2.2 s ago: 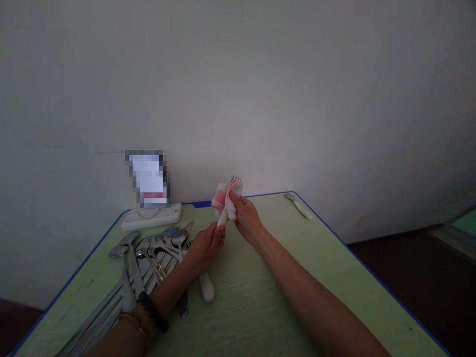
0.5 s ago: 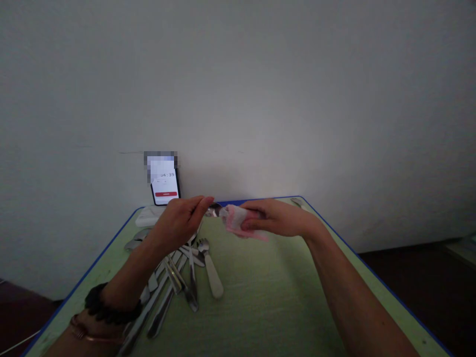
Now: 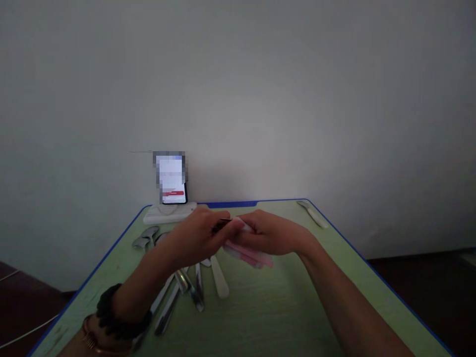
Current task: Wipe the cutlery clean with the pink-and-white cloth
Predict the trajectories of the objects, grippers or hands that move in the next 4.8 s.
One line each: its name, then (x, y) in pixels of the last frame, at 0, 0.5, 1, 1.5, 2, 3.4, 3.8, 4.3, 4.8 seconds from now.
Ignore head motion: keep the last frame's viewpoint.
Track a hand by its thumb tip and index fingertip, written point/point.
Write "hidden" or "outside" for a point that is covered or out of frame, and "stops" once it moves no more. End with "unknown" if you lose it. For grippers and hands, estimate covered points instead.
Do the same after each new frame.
pink-and-white cloth: (245, 248) (249, 231) (235, 221) (237, 220) (250, 220) (245, 267) (250, 252) (255, 225) (255, 238)
white-handled fork: (231, 223) (232, 218) (230, 217) (228, 216) (222, 209) (222, 241) (223, 232) (230, 224) (229, 230)
left hand: (236, 221)/(222, 239) (225, 206)/(222, 223) (230, 205)/(218, 231) (222, 198)/(201, 226) (205, 189)/(192, 212) (228, 243)/(198, 252) (229, 231)/(201, 246) (224, 226)/(215, 242) (220, 230)/(214, 240)
right hand: (230, 235)/(239, 245) (244, 232)/(248, 236) (229, 230)/(235, 230) (230, 227)/(238, 228) (242, 226)/(248, 224) (223, 255)/(246, 262) (233, 245)/(252, 253) (246, 230)/(250, 229) (240, 243)/(247, 240)

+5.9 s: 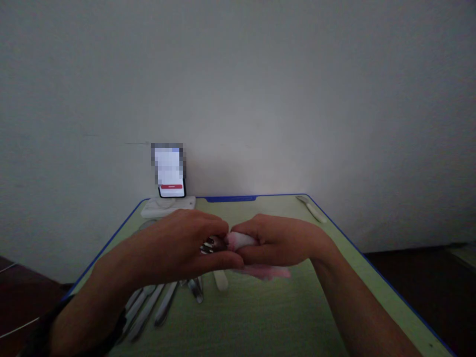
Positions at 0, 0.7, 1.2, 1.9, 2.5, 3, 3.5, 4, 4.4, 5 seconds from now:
pink-and-white cloth: (251, 256) (267, 240) (252, 247) (270, 237) (249, 248) (248, 247) (255, 227) (246, 238) (259, 246) (262, 238)
white-handled fork: (225, 243) (226, 226) (225, 229) (245, 221) (230, 227) (226, 225) (231, 213) (224, 234) (232, 230) (230, 224)
left hand: (235, 256)/(216, 254) (223, 226)/(197, 241) (232, 230)/(208, 252) (230, 226)/(240, 204) (233, 229)/(217, 233) (230, 229)/(212, 238) (201, 193)/(213, 223) (216, 219)/(209, 246) (227, 226)/(213, 237) (223, 223)/(213, 229)
right hand: (235, 259)/(246, 261) (248, 235)/(253, 242) (235, 245)/(241, 248) (249, 230)/(254, 240) (231, 238)/(242, 245) (229, 239)/(237, 246) (246, 232)/(251, 233) (237, 246)/(249, 247) (241, 242)/(256, 248) (245, 232)/(255, 240)

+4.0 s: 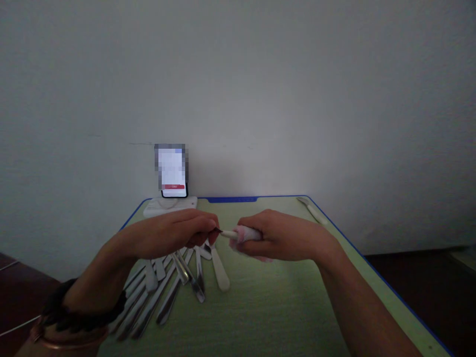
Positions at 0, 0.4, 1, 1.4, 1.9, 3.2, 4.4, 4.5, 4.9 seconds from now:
pink-and-white cloth: (248, 239) (260, 247) (263, 239) (269, 235) (270, 244) (262, 238) (259, 216) (257, 200) (253, 190)
white-handled fork: (226, 234) (233, 231) (232, 224) (229, 222) (240, 232) (237, 226) (223, 196) (218, 197) (231, 216)
left hand: (218, 220)/(211, 246) (229, 227)/(215, 237) (225, 224)/(215, 230) (221, 220)/(212, 229) (233, 228)/(222, 238) (231, 223)/(223, 226) (223, 189)/(228, 191) (222, 187)/(227, 193) (239, 210)/(239, 225)
right hand: (239, 246)/(251, 247) (243, 243)/(257, 249) (246, 233)/(256, 241) (251, 232)/(257, 239) (255, 246)/(263, 248) (244, 231)/(247, 240) (251, 201)/(243, 211) (258, 186)/(245, 189) (267, 174)/(250, 181)

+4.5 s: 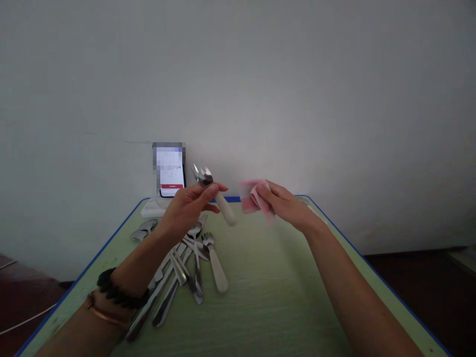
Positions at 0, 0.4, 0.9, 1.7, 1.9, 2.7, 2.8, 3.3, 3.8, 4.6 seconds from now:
pink-and-white cloth: (256, 198) (252, 188) (242, 192) (250, 186) (253, 183) (243, 192) (248, 195) (240, 193) (232, 173) (240, 175)
white-handled fork: (217, 195) (230, 215) (231, 202) (242, 202) (242, 198) (235, 211) (242, 213) hidden hidden (226, 191)
left hand: (221, 185)/(226, 191) (238, 208)/(238, 223) (237, 201)/(230, 209) (243, 206)/(239, 223) (241, 203)/(238, 220) (244, 217)/(239, 233) (245, 219)/(240, 236) (241, 216)/(235, 233) (234, 197)/(230, 214) (230, 190)/(222, 211)
right hand: (257, 184)/(244, 187) (266, 172)/(249, 180) (254, 173)/(245, 184) (261, 170)/(252, 184) (264, 170)/(256, 176) (249, 179)/(241, 189) (255, 178)/(249, 186) (244, 184)/(236, 196) (239, 160)/(232, 177) (245, 167)/(240, 175)

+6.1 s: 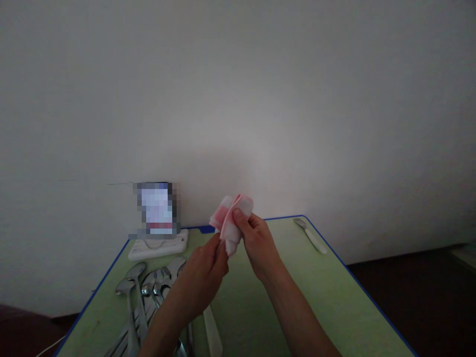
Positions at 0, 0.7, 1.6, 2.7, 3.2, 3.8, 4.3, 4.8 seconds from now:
pink-and-white cloth: (231, 219) (232, 217) (244, 212) (236, 216) (222, 219) (236, 220) (227, 220) (228, 221)
white-handled fork: (222, 242) (223, 242) (232, 234) (227, 238) (217, 240) (225, 243) hidden hidden
right hand: (235, 208)/(227, 218) (236, 208)/(225, 220) (244, 205)/(234, 209) (244, 203)/(237, 209) (228, 212)/(217, 216) (239, 207)/(233, 210) (231, 211)/(220, 216) (231, 210)/(224, 217)

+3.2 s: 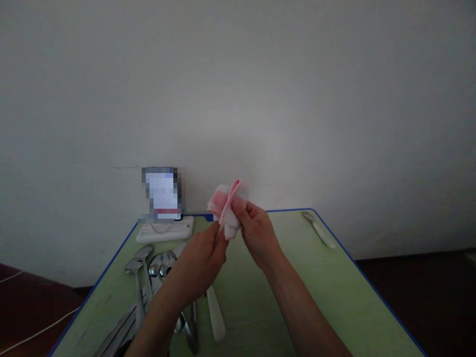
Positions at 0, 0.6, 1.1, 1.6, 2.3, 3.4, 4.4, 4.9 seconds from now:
pink-and-white cloth: (227, 206) (241, 208) (232, 207) (233, 209) (251, 197) (237, 205) (229, 203) (241, 204)
white-handled fork: (221, 228) (230, 231) hidden hidden (238, 225) hidden (221, 226) (227, 230)
left hand: (227, 230)/(226, 246) (231, 236)/(225, 243) (229, 233)/(230, 245) (228, 234)/(229, 242) (240, 233)/(231, 250) (237, 229)/(238, 243) (230, 221)/(223, 248) (231, 231)/(220, 260)
right hand: (233, 199)/(222, 203) (244, 195)/(238, 198) (237, 199)/(224, 203) (237, 198)/(229, 205) (260, 188)/(243, 191) (235, 205)/(231, 214) (231, 201)/(223, 207) (237, 207)/(234, 207)

